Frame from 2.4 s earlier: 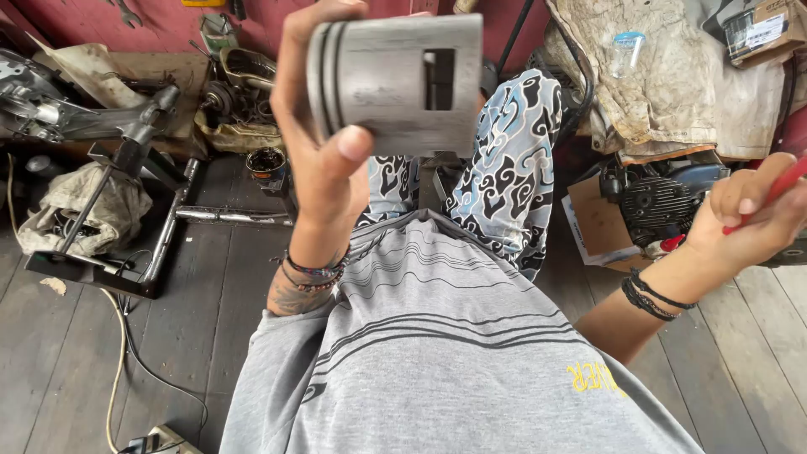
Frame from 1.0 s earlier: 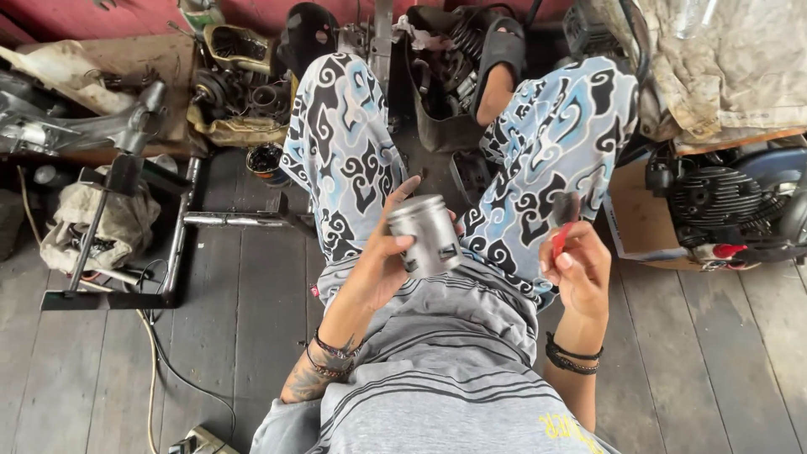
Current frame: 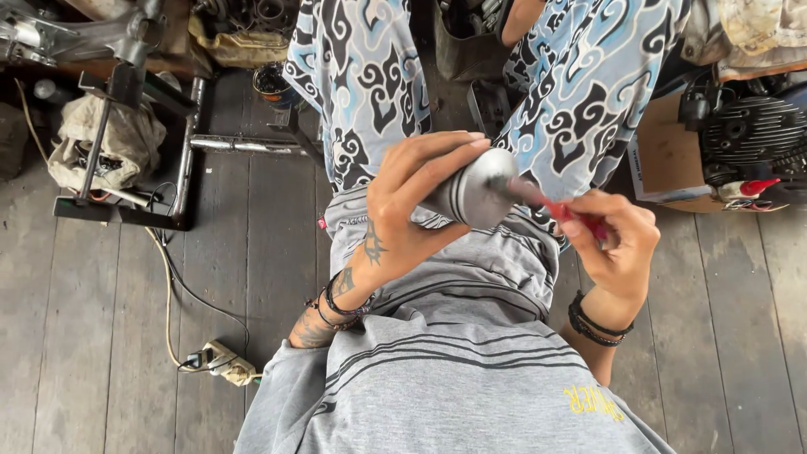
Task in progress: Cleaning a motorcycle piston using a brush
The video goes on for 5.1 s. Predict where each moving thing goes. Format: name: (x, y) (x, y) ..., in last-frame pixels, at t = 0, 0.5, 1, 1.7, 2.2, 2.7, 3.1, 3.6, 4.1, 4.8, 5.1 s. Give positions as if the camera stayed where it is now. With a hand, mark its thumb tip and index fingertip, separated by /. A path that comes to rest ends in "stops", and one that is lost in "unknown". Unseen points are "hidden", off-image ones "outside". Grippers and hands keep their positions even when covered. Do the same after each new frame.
silver metal piston: (469, 187) (478, 224) (480, 246) (473, 245) (472, 247) (470, 245) (475, 255) (473, 254) (476, 255) stops
red-handled brush: (552, 208) (548, 233) (549, 257) (566, 248) (574, 236) (559, 234) (557, 251) (561, 229) (560, 242) (555, 261) (553, 265)
left hand: (485, 207)/(486, 143) (493, 251)/(496, 190) (489, 276)/(495, 212) (486, 269)/(488, 213) (486, 272)/(494, 217) (479, 279)/(488, 213) (481, 285)/(496, 226) (480, 285)/(494, 221) (485, 290)/(496, 222) (490, 287)/(501, 223) (485, 283)/(498, 224)
right hand: (557, 219)/(559, 205) (552, 247)/(564, 231) (550, 265)/(562, 253) (573, 260)/(585, 245) (574, 251)/(589, 236) (561, 248)/(574, 232) (561, 259)/(574, 236) (565, 244)/(577, 230) (567, 257)/(578, 241) (560, 271)/(568, 256) (556, 275)/(565, 260)

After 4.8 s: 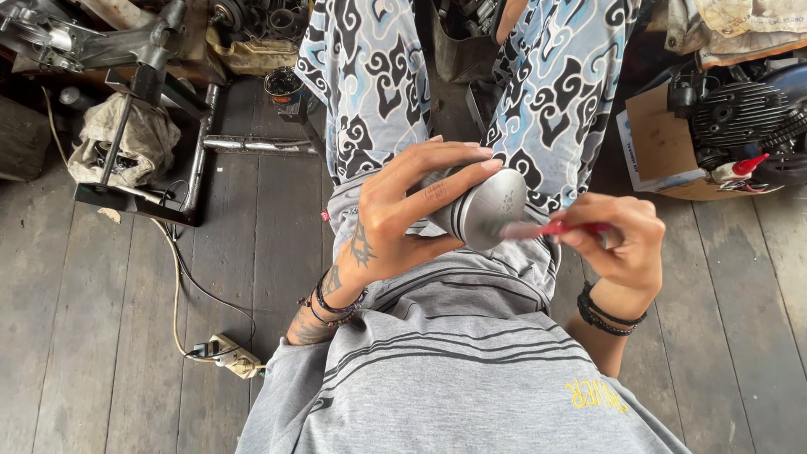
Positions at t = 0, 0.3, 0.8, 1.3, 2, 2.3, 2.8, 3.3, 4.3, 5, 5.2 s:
silver metal piston: (478, 206) (477, 204) (477, 206) (471, 207) (469, 207) (468, 208) (473, 205) (475, 209) (475, 174) (465, 153) (465, 146)
red-handled brush: (551, 230) (549, 233) (549, 232) (572, 210) (560, 220) (544, 236) (538, 240) (545, 238) (542, 211) (537, 182) (535, 178)
left hand: (488, 241)/(495, 169) (483, 238)/(493, 170) (482, 238)/(495, 170) (481, 241)/(490, 171) (485, 228)/(486, 166) (483, 227)/(485, 166) (489, 226)/(493, 165) (482, 245)/(494, 169) (487, 193)/(489, 132) (477, 174)/(480, 113) (478, 168)/(478, 105)
right hand: (556, 239)/(564, 223) (552, 243)/(561, 227) (555, 242)/(562, 222) (575, 227)/(586, 208) (572, 228)/(562, 215) (553, 238)/(544, 226) (554, 239)/(546, 228) (553, 248)/(559, 232) (551, 212)/(545, 201) (545, 189)/(540, 180) (543, 183)/(538, 174)

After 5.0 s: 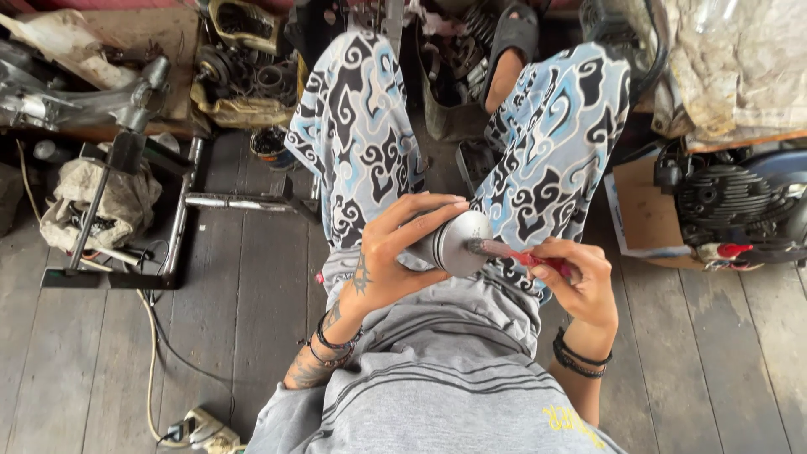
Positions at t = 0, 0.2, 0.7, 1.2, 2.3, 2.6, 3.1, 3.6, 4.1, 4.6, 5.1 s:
red-handled brush: (522, 257) (520, 252) (533, 245) (596, 239) (525, 256) (570, 277) (532, 251) (533, 243) (567, 237) (644, 302) (650, 253)
right hand: (530, 265)/(526, 254) (528, 259)/(523, 248) (543, 256)/(538, 248) (586, 249)/(587, 237) (545, 260)/(533, 243) (584, 271)/(565, 263) (554, 254)/(544, 238) (556, 244)/(551, 256) (594, 242)/(567, 245) (611, 266)/(579, 258) (608, 227)/(587, 230)

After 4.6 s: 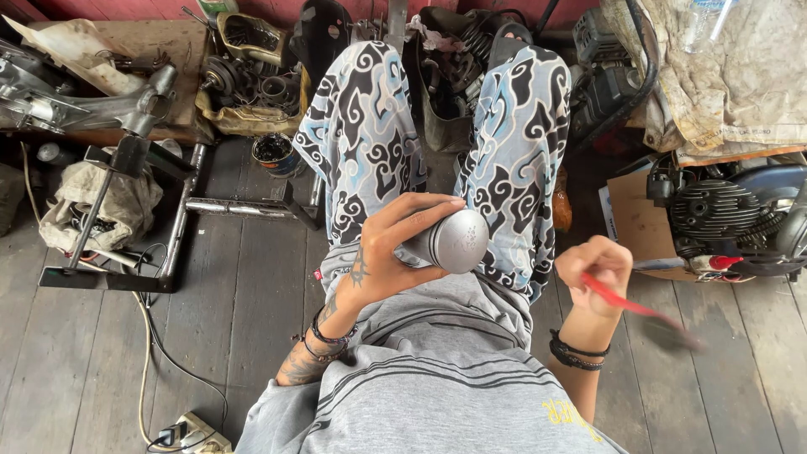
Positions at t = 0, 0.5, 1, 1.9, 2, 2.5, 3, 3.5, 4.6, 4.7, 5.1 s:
silver metal piston: (448, 240) (454, 242) (455, 244) (447, 237) (450, 241) (448, 229) (436, 238) (430, 237) (434, 254) (430, 259) (428, 265)
red-handled brush: (634, 308) (639, 262) (528, 256) (523, 255) (517, 246) (496, 240) (505, 254) (513, 248) (554, 228) (511, 257) (493, 272)
left hand: (457, 258)/(459, 205) (466, 258)/(468, 207) (464, 263)/(470, 213) (456, 259)/(459, 203) (461, 263)/(465, 207) (469, 267)/(456, 190) (431, 256)/(449, 197) (414, 227)/(449, 202) (449, 284)/(456, 192) (437, 281)/(457, 206) (421, 262)/(460, 216)
right hand: (602, 273)/(572, 265) (599, 236)/(579, 239) (557, 237)/(551, 238) (555, 248)/(538, 233) (538, 264)/(525, 246) (508, 255)/(498, 247) (519, 261)/(507, 253) (525, 256)/(520, 247) (555, 247)/(546, 230) (528, 261)/(508, 253) (499, 275)/(486, 271)

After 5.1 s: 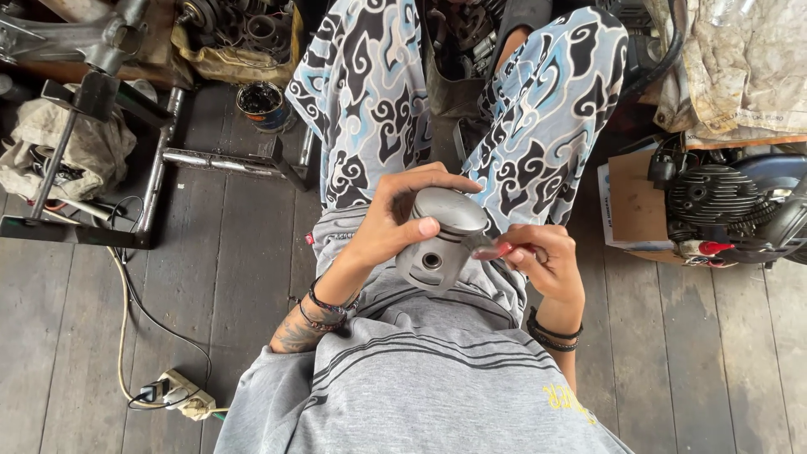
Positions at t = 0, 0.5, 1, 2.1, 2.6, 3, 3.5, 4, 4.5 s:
silver metal piston: (440, 241) (431, 230) (462, 185) (472, 185) (466, 188) (467, 187) (472, 194) stops
red-handled brush: (502, 250) (480, 275) (517, 221) (502, 237) (530, 216) (537, 216) (492, 249) (505, 234) (535, 215)
left hand: (435, 237)/(477, 189) (413, 193)/(473, 187) (409, 156)/(457, 154) (450, 220)/(460, 155) (435, 219)/(447, 183) (444, 228)/(452, 181) (426, 208)/(457, 186) (441, 212)/(466, 192) (441, 234)/(458, 193)
right hand: (509, 254)/(494, 249) (499, 271)/(486, 267) (523, 230)/(512, 222) (507, 236)/(501, 233) (534, 228)/(525, 227) (521, 237)/(502, 235) (501, 251)/(481, 247) (515, 240)/(495, 234) (542, 230)/(515, 227)

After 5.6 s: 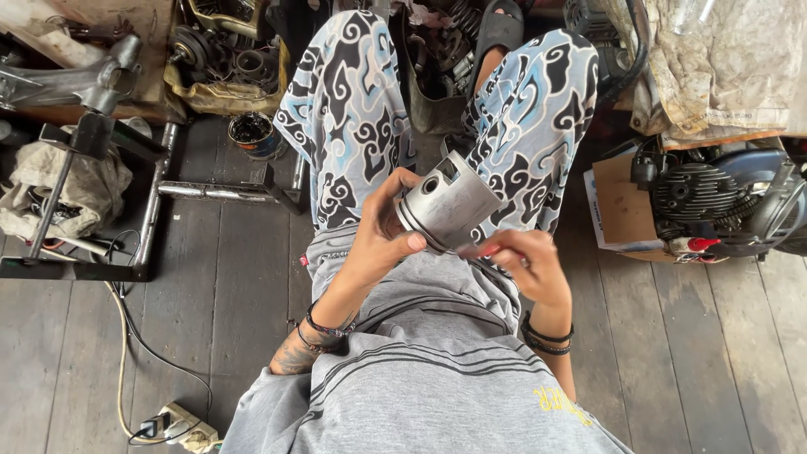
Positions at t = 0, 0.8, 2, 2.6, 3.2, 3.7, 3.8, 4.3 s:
silver metal piston: (448, 204) (451, 207) (437, 197) (411, 182) (325, 66) (354, 52) (368, 63) (406, 86)
red-handled brush: (487, 250) (504, 241) (524, 216) (500, 201) (534, 88) (520, 84) (498, 88) (463, 118)
left hand: (429, 243)/(428, 195) (439, 254)/(432, 195) (443, 261)/(414, 171) (405, 224)/(378, 143) (309, 81)/(299, 47) (338, 53)/(337, 43) (350, 63)/(354, 59) (394, 90)/(395, 85)
right hand: (496, 255)/(478, 251) (517, 245)/(496, 241) (534, 229)/(512, 226) (524, 204)/(504, 205) (554, 102)/(558, 89) (530, 97)/(528, 104) (506, 99)/(499, 100) (475, 124)/(466, 121)

